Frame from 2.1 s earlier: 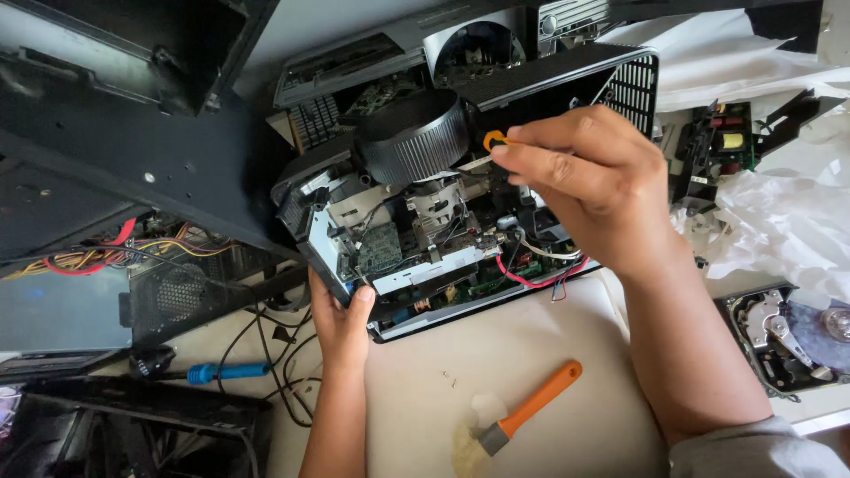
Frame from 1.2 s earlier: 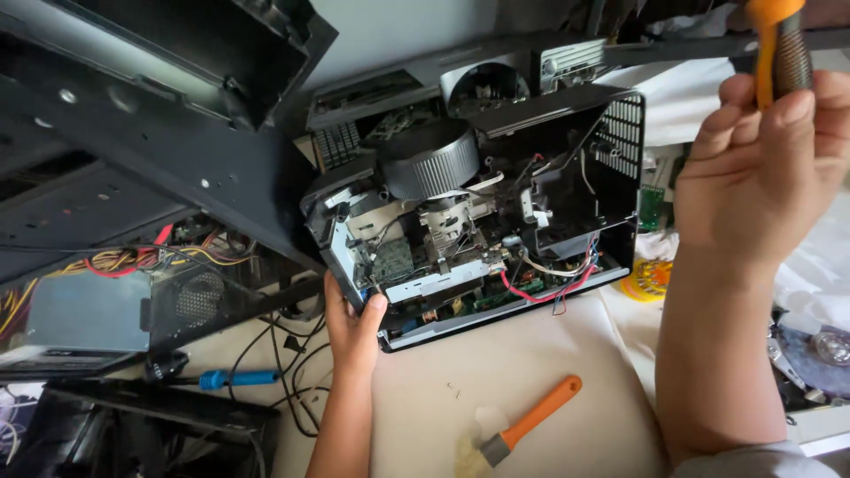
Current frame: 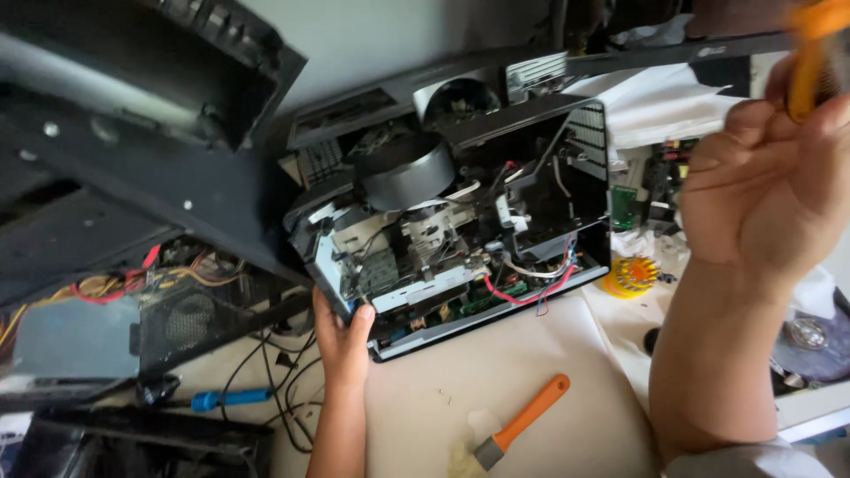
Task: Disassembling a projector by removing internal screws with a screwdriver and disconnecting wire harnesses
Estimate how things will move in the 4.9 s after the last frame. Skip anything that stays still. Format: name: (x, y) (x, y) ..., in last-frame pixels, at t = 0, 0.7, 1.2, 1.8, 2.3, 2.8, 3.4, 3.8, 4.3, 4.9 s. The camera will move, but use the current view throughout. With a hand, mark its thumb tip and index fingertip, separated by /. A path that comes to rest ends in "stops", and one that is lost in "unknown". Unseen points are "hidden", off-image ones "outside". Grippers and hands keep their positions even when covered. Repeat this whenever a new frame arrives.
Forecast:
orange and black screwdriver: (814, 56) (499, 166) (504, 160) (500, 163) (497, 167) (482, 172) (474, 183) (474, 183) (470, 181) (464, 233)
right hand: (837, 112)/(806, 55) (499, 168)/(510, 156) (502, 165)/(514, 148) (498, 168)/(511, 154) (498, 172)/(503, 160) (484, 185)/(490, 179) (467, 203)/(473, 192) (467, 196)/(477, 188) (489, 185)/(466, 193) (472, 260)/(478, 222)

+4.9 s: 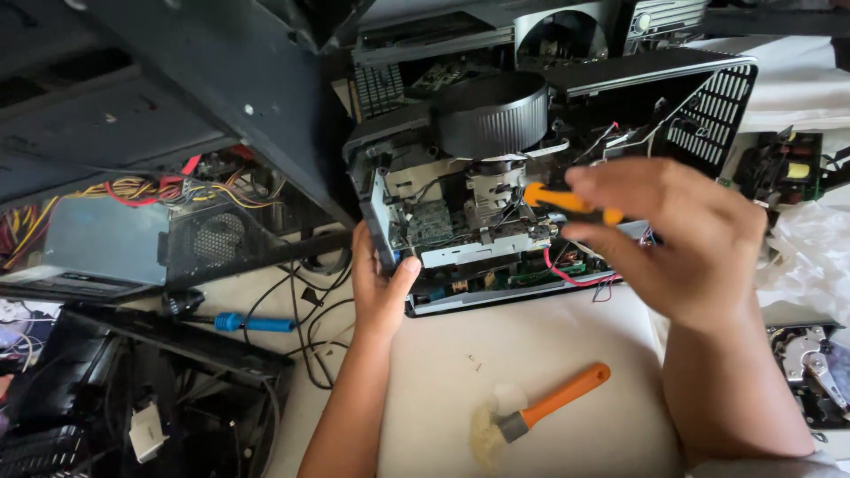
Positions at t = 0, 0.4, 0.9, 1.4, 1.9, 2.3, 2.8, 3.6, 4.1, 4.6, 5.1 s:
orange and black screwdriver: (560, 200) (549, 264) (517, 266) (512, 261) (510, 262) (512, 261) (536, 234) (532, 243) stops
right hand: (562, 233)/(583, 191) (562, 298)/(561, 301) (528, 308)/(511, 314) (522, 305)/(499, 302) (520, 314)/(501, 303) (524, 312)/(501, 299) (543, 246)/(536, 238) (532, 264)/(512, 244) (525, 264)/(507, 242) stops

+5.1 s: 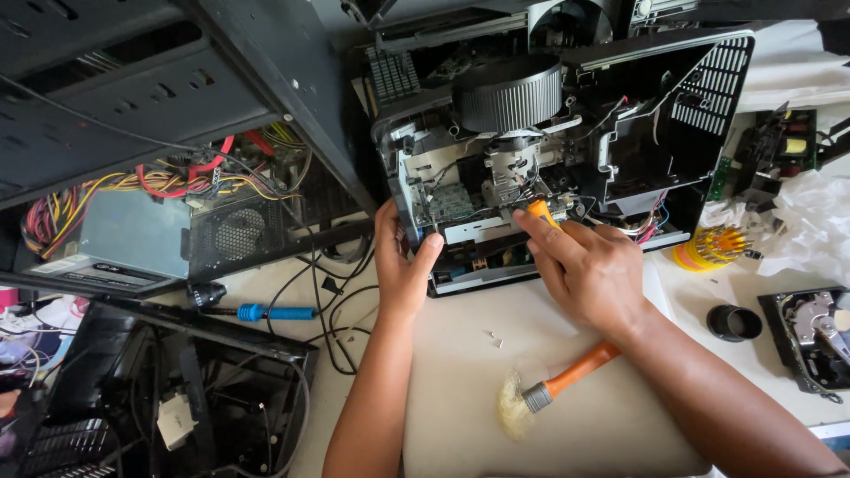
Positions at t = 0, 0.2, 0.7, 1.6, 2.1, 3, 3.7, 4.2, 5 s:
orange and black screwdriver: (545, 216) (544, 216) (570, 225) (590, 288) (587, 290) (614, 225) (652, 219) (609, 216) (604, 218)
left hand: (438, 237)/(411, 199) (439, 236)/(411, 199) (439, 236)/(412, 201) (592, 286)/(596, 266) (549, 270)/(557, 263) (414, 226)/(379, 191) (428, 230)/(401, 186) stops
right hand: (536, 243)/(522, 217) (537, 242)/(522, 216) (562, 264)/(553, 232) (593, 315)/(579, 272) (586, 311)/(575, 272) (607, 234)/(638, 225) (641, 229)/(710, 223) (605, 225)/(636, 236) (600, 228)/(628, 242)

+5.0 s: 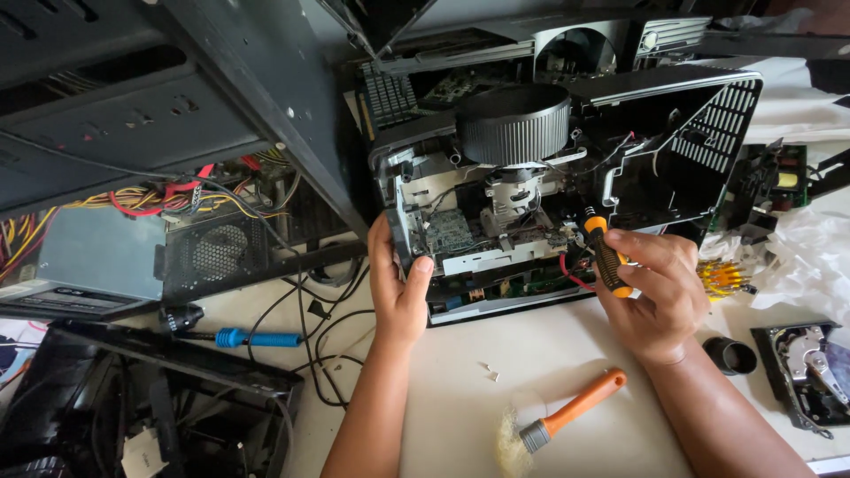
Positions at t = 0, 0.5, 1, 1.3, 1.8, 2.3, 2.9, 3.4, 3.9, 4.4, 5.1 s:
orange and black screwdriver: (604, 252) (612, 236) (602, 235) (602, 236) (622, 265) (614, 334) (628, 343) (626, 353) (622, 349) (616, 348) (617, 344)
right hand: (599, 262)/(630, 279) (610, 249)/(625, 259) (590, 257)/(601, 246) (601, 260)/(598, 257) (632, 292)/(625, 290) (630, 352)/(633, 319) (637, 357)/(637, 322) (631, 366)/(630, 331) (620, 359)/(623, 333) (626, 365)/(627, 334) (631, 354)/(631, 327)

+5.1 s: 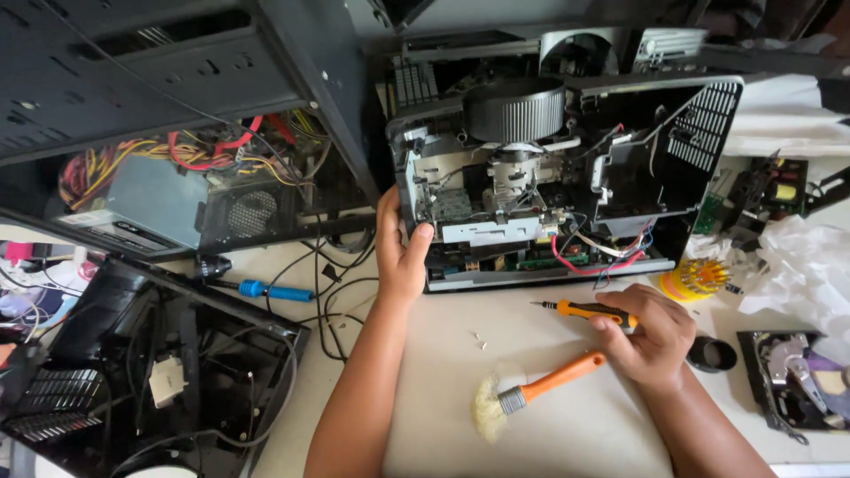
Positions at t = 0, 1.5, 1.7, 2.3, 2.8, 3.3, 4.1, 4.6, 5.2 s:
orange and black screwdriver: (587, 312) (609, 281) (609, 283) (596, 290) (591, 295) (595, 290) (594, 293) (590, 297) (601, 290)
left hand: (423, 225)/(406, 185) (426, 228)/(409, 194) (426, 228)/(380, 198) (428, 212)/(445, 232) (473, 222)/(469, 228) (460, 233)/(460, 242) (436, 244)/(443, 245) (445, 240)/(454, 239) (440, 235)/(462, 235)
right hand: (597, 320)/(602, 299) (617, 308)/(639, 289) (621, 307)/(639, 285) (608, 306)/(625, 286) (603, 310)/(616, 290) (606, 306)/(619, 284) (606, 307)/(617, 285) (602, 311)/(611, 287) (614, 308)/(629, 287)

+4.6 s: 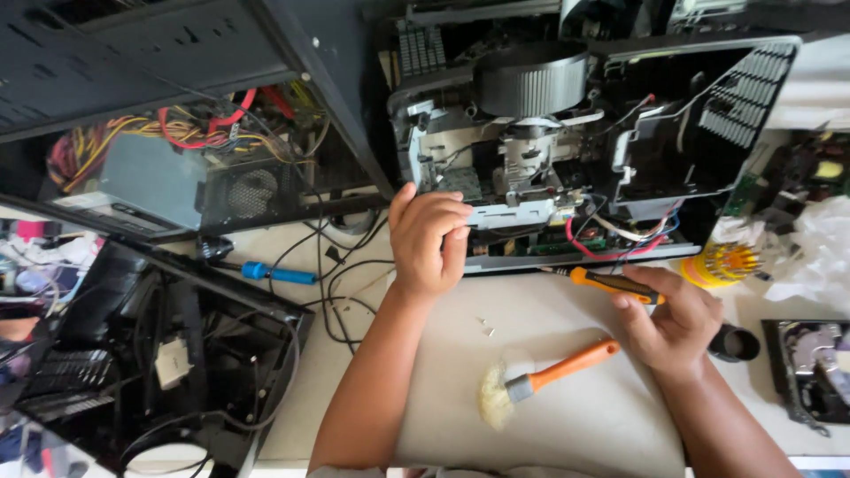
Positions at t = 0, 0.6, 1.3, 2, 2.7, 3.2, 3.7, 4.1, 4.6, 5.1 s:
orange and black screwdriver: (608, 284) (621, 277) (621, 279) (619, 288) (622, 288) (635, 291) (635, 283) (640, 296) (634, 291) (636, 285)
left hand: (454, 224)/(464, 223) (449, 218)/(473, 218) (448, 216)/(470, 221) (458, 219)/(476, 219) (498, 249)/(478, 233) (499, 257)/(508, 263) (544, 281)/(551, 267) (554, 269)/(547, 258) (554, 251)/(545, 257) (544, 253)/(562, 244)
right hand: (621, 299)/(632, 273) (635, 296)/(652, 274) (635, 295)/(650, 274) (631, 303)/(641, 279) (633, 305)/(640, 276) (643, 307)/(642, 280) (646, 309)/(652, 278) (675, 327)/(671, 295) (654, 314)/(659, 285) (659, 311)/(667, 286)

